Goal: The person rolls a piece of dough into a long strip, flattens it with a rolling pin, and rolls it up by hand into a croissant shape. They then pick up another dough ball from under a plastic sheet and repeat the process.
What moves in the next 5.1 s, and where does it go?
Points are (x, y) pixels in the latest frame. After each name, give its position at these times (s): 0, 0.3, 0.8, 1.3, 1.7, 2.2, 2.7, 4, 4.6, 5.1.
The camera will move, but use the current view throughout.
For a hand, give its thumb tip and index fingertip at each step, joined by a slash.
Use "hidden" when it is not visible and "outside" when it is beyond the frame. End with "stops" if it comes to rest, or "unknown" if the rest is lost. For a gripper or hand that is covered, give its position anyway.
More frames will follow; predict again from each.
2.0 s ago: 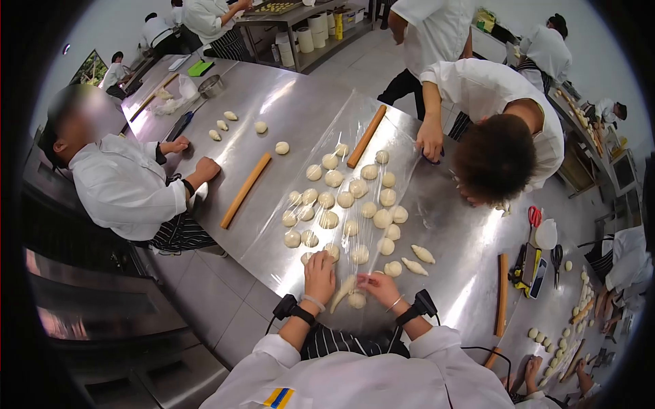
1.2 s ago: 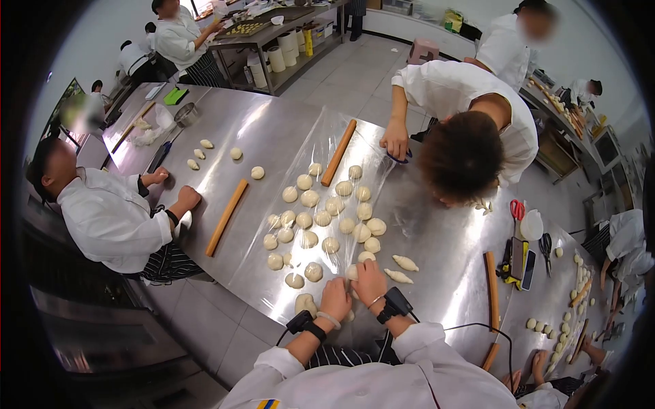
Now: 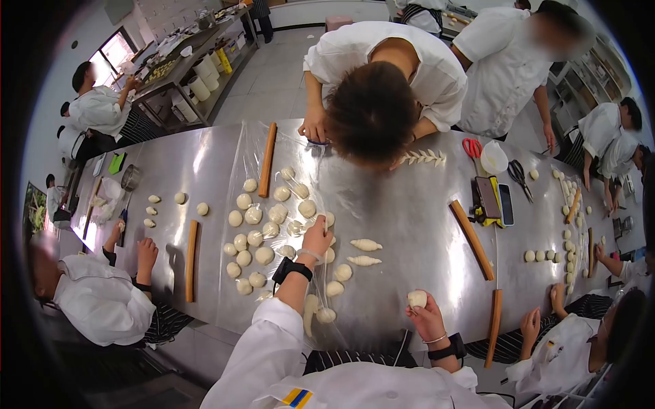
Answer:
piece of white dough: (417, 300) (420, 310) (425, 296) (415, 300) (411, 293) (421, 288) (416, 298) (414, 297) (403, 331) (415, 301)
clear plastic sheet: (274, 220) (280, 223) (280, 236) stops
left hand: (329, 233)/(325, 221) (338, 226)/(334, 220) (354, 262)/(352, 252) (377, 331)/(378, 315) stops
right hand: (415, 308)/(418, 293) (419, 319)/(420, 304) (424, 305)/(432, 285) (413, 289)/(419, 273) (416, 264)/(427, 250) (431, 258)/(445, 246) (427, 276)/(439, 263) (421, 273)/(438, 260) (395, 331)/(413, 312) (423, 313)/(428, 301)

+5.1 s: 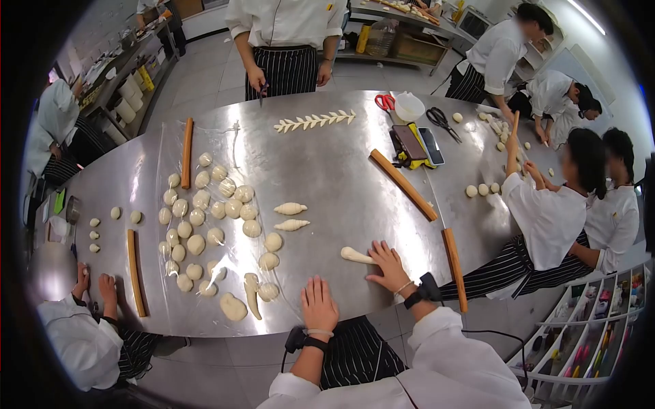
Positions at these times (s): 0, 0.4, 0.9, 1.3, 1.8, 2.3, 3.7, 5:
piece of white dough: (357, 256) (359, 259) (362, 233) (364, 199) (360, 206) hidden (356, 201) (356, 201)
wooden rolling pin: (404, 184) (404, 184) (404, 184) (404, 184) (397, 185) (399, 192) (383, 191) (357, 161)
left hand: (330, 300)/(323, 281) (352, 274)/(343, 271) (364, 230)/(352, 231) (374, 218)/(360, 194) (373, 224)/(354, 210) (362, 199)/(353, 185) (338, 201)/(332, 180) (328, 170)/(325, 157)
right hand: (371, 268)/(372, 253) (370, 273)/(376, 264) (375, 259)/(377, 253) (396, 235)/(398, 229) (405, 210)/(409, 200) (407, 214)/(410, 203) (398, 203)/(396, 190) (366, 171)/(365, 162)

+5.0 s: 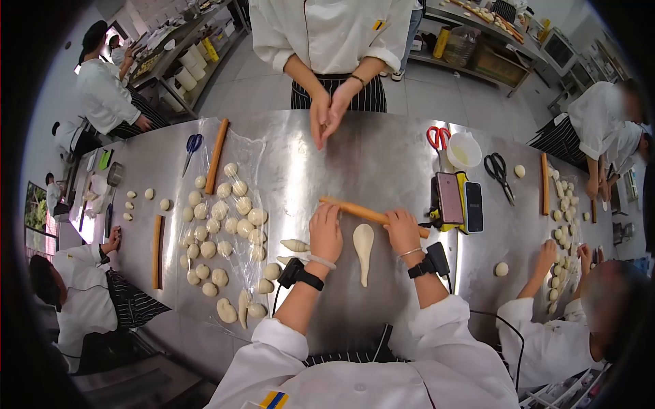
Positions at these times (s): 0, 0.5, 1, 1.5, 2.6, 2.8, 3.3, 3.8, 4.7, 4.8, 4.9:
piece of white dough: (363, 251) (363, 251) (363, 251) (363, 251) (363, 247) (363, 243) (358, 235) (362, 247) (364, 243) (363, 244) (361, 258)
wooden rolling pin: (374, 217) (371, 250) (389, 234) (362, 245) (378, 243) (372, 243) (371, 242) (370, 245) (367, 273) (368, 274) (366, 254)
left hand: (337, 222)/(337, 207) (365, 239)/(361, 217) (394, 196)/(388, 180) (344, 273)/(341, 256) (364, 275)/(355, 269) (367, 263)/(357, 260) (361, 256)/(367, 263) (367, 269)/(371, 272) (361, 287)/(369, 292) stops
right hand: (385, 226)/(386, 216) (381, 269)/(389, 257) (400, 262)/(406, 248) (383, 242)/(376, 229) (381, 252)/(382, 240) (374, 249)/(375, 236) (366, 216)/(374, 201) (362, 222)/(367, 200) (353, 273)/(359, 249) (355, 282)/(361, 260) (353, 242)/(363, 219)

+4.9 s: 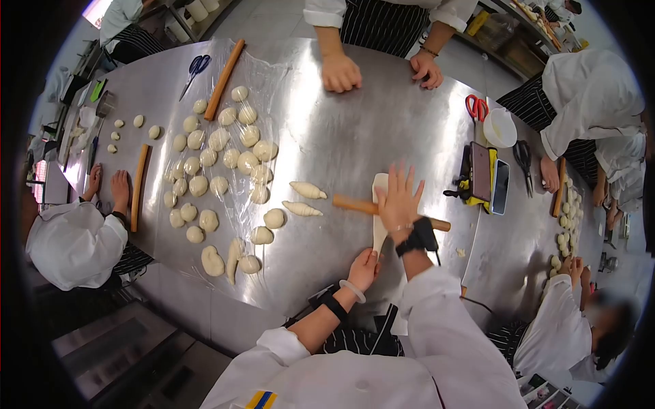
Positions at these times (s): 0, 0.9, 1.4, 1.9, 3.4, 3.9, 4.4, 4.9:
wooden rolling pin: (391, 213) (391, 216) (384, 249) (386, 256) (390, 247) (383, 275) stops
left hand: (374, 251)/(381, 257) (374, 263)/(381, 260) (371, 269)/(378, 274) (366, 274)/(374, 277) (371, 269)/(374, 278) (368, 283)/(371, 289) (361, 291)/(365, 299) (361, 312)/(366, 310)
right hand: (377, 197)/(393, 173) (380, 192)/(394, 168) (362, 256)/(377, 230) (364, 264)/(375, 238) (383, 211)/(401, 188) (367, 258)/(383, 235) (356, 270)/(365, 245) (350, 275)/(367, 250)

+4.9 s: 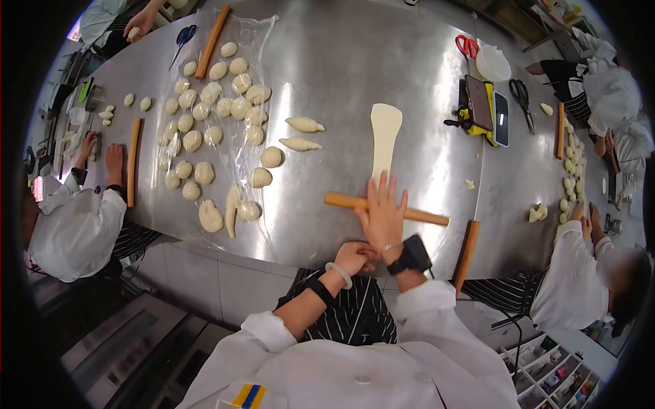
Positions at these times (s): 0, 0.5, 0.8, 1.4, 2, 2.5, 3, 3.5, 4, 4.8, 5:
piece of white dough: (384, 153) (381, 163) (381, 163) (382, 158) (381, 165) (380, 172) (380, 174) (380, 175) stops
wooden rolling pin: (387, 209) (389, 210) (390, 205) (391, 202) (390, 214) (388, 218) (385, 237) (382, 250) stops
left hand: (372, 254)/(377, 252) (366, 235)/(357, 228) (376, 230)/(369, 225) (372, 226)/(366, 227) (369, 239)/(374, 246) (369, 248)/(374, 257) (369, 249)/(372, 256) (367, 258)/(372, 263) (363, 267)/(364, 274) (367, 262)/(359, 258) (368, 263)/(360, 263)
right hand: (356, 210)/(372, 180) (374, 198)/(387, 173) (392, 186)/(400, 165) (386, 178)/(400, 161) (377, 197)/(396, 175) (376, 194)/(399, 175) (374, 214)/(387, 193) (369, 229)/(390, 204) (370, 223)/(386, 199) stops

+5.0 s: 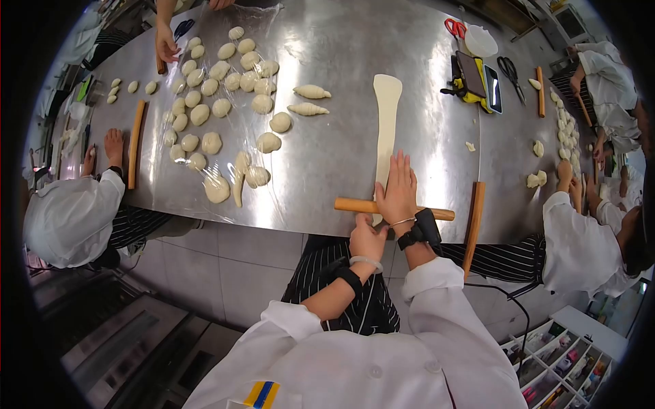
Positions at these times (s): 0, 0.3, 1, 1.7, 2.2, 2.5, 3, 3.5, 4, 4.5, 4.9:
wooden rolling pin: (394, 210) (395, 210) (394, 226) (380, 244) (411, 132) (405, 118) (422, 106) (391, 99) (371, 93) (383, 108) (444, 115)
left hand: (380, 226)/(372, 226) (377, 225)/(371, 226) (364, 242)/(362, 237) (342, 248)/(350, 235) (392, 127)/(395, 103) (401, 105)/(399, 87) (443, 86)/(437, 63) (370, 121)/(368, 105) (362, 117)/(353, 98) (359, 127)/(353, 111) (386, 112)/(382, 90)
right hand: (380, 185)/(395, 157) (381, 185)/(394, 158) (373, 218)/(386, 193) (410, 255)/(413, 243) (425, 166)/(434, 156) (413, 150)/(422, 140) (437, 145)/(445, 136) (423, 90)/(419, 76) (367, 57)/(367, 40) (397, 120)/(388, 104) (448, 138)/(456, 129)

